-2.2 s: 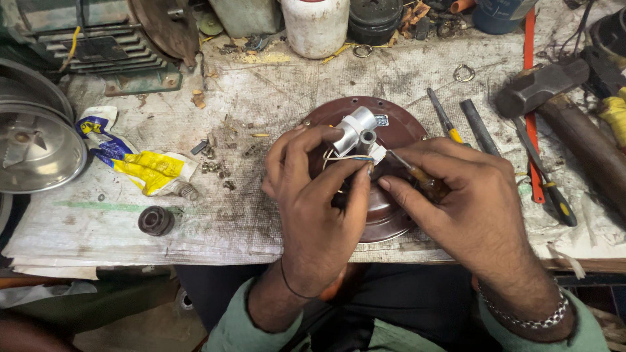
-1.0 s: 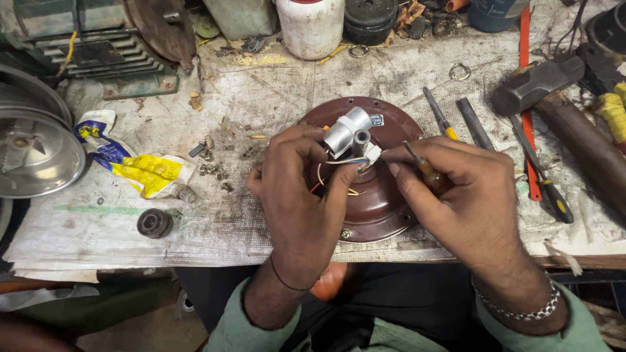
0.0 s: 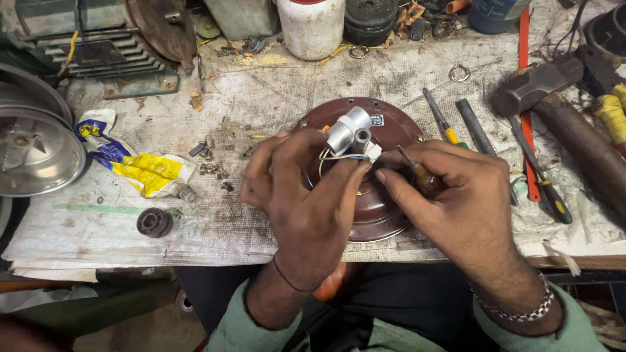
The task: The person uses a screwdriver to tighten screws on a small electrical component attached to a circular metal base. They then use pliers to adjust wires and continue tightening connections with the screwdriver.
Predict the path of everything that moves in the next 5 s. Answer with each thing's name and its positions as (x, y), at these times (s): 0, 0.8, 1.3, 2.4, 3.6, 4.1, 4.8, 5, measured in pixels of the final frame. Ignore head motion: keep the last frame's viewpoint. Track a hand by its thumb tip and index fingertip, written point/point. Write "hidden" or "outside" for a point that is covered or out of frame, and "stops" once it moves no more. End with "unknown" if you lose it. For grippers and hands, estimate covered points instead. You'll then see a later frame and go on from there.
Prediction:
small amber-handled screwdriver: (419, 171) (419, 170) (423, 174) (440, 178) (415, 169) (414, 169) (430, 163) (433, 163)
left hand: (363, 172)/(355, 164) (370, 182)/(362, 173) (377, 190)/(369, 185) (369, 198)/(372, 180) (362, 179)/(358, 169) (368, 185)/(364, 172) (371, 184)/(365, 172) (369, 186)/(358, 173)
right hand: (385, 176)/(389, 154) (384, 177)/(390, 153) (396, 187)/(384, 176) (393, 192)/(392, 174) (385, 183)/(388, 150) (383, 185)/(389, 155) (391, 169)/(389, 152) (388, 171)/(403, 147)

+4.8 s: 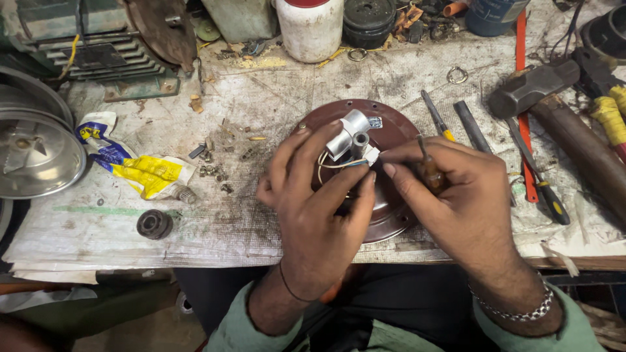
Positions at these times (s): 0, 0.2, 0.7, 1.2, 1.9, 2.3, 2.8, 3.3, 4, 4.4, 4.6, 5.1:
small amber-handled screwdriver: (428, 164) (432, 164) (424, 173) (429, 170) (400, 213) (414, 204) (406, 179) (408, 178) (410, 177) (405, 177) stops
left hand: (370, 186)/(364, 173) (368, 187)/(357, 175) (356, 172)/(360, 131) (356, 169)/(358, 131) (356, 166)/(356, 130) (367, 171)/(356, 131) (363, 169)/(349, 132) (363, 169)/(351, 132) (365, 170)/(353, 132) (364, 170)/(352, 132) (362, 170)/(351, 133) (355, 171)/(350, 132)
right hand: (390, 170)/(388, 153) (387, 173)/(402, 148) (383, 172)/(427, 142) (384, 167)/(430, 140) (379, 183)/(415, 151) (392, 210)/(424, 151) (413, 203)/(416, 171) (419, 198)/(417, 171) (430, 205)/(418, 173) (427, 202)/(415, 170) stops

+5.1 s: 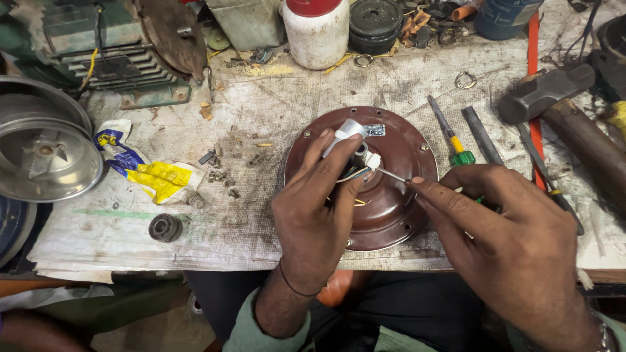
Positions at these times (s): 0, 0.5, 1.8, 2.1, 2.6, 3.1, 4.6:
right hand: (432, 212)/(419, 175) (428, 210)/(420, 176) (412, 216)/(421, 181) (419, 212)/(423, 181) (421, 214)/(422, 184) (422, 209)/(417, 178) (418, 205)/(428, 181)

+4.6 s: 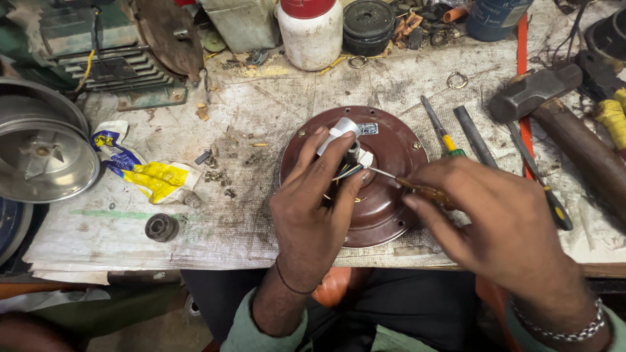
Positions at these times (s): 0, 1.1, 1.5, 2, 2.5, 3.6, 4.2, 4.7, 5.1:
small amber-handled screwdriver: (411, 186) (409, 186) (406, 183) (409, 189) (407, 191) (404, 186) (403, 188) (405, 188) (471, 155)
left hand: (362, 174)/(349, 137) (351, 174)/(347, 136) (362, 174)/(349, 137) (364, 175)/(348, 137) (363, 174)/(349, 138) (365, 175)/(352, 135) (361, 176)/(351, 137) (354, 178)/(351, 133) (360, 218)/(355, 195)
right hand: (411, 204)/(421, 179) (411, 203)/(419, 179) (410, 204)/(416, 179) (410, 213)/(413, 185) (404, 215)/(410, 188) (410, 206)/(411, 182) (406, 212)/(412, 177) (411, 211)/(413, 180) (467, 172)/(494, 153)

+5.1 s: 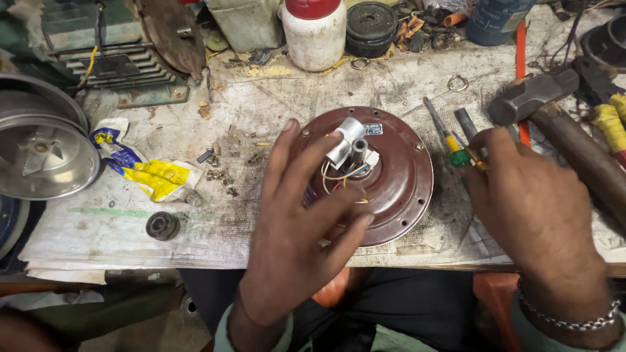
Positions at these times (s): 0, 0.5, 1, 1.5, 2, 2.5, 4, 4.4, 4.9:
pliers with red and yellow handles: (608, 110) (608, 110) (608, 110) (602, 113) outside (462, 156) (566, 113) (428, 185) (414, 194)
left hand: (363, 218)/(359, 195) (351, 213)/(370, 198) (342, 208)/(361, 192) (350, 193)/(357, 180) (361, 184)/(364, 171) (365, 179)/(366, 168) (360, 177)/(361, 166) (357, 175)/(357, 164) (360, 186)/(361, 172)
right hand: (466, 174)/(493, 155) (422, 190)/(435, 164) (375, 205)/(381, 195) (571, 134)/(615, 141) outside (491, 192)/(418, 159) (520, 155)/(553, 80) (439, 224)/(442, 196) (430, 228)/(429, 200)

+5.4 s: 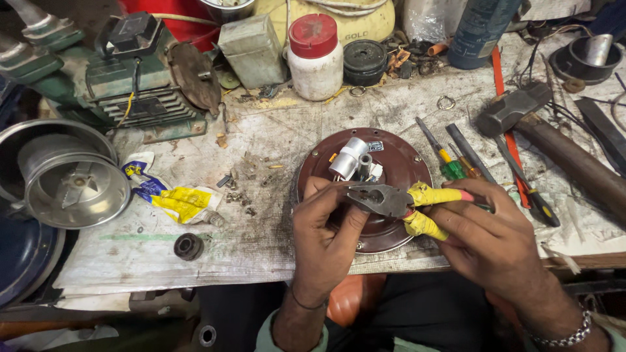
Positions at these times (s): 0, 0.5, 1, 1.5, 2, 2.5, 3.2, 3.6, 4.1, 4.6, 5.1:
pliers with red and yellow handles: (421, 207) (428, 208) (432, 211) (428, 209) (424, 207) (428, 210) (425, 219) (426, 221) (499, 146) (490, 150) (490, 150)
left hand: (369, 203)/(366, 186) (372, 209)/(370, 190) (376, 215)/(377, 193) (372, 211)/(370, 191) (368, 210)/(365, 191) (368, 211)/(368, 192) (370, 205)/(365, 221) (368, 200)/(372, 210) (382, 203)/(377, 181) (388, 207)/(389, 193) (387, 211)/(390, 188)
right hand: (442, 235)/(433, 210) (446, 228)/(453, 180) (450, 217)/(452, 179) (454, 216)/(452, 200) (454, 222)/(444, 208) (450, 219)/(463, 192) (456, 250)/(450, 203) (461, 255)/(442, 224) (495, 176)/(533, 140) (403, 207)/(403, 192) (411, 196)/(407, 203)

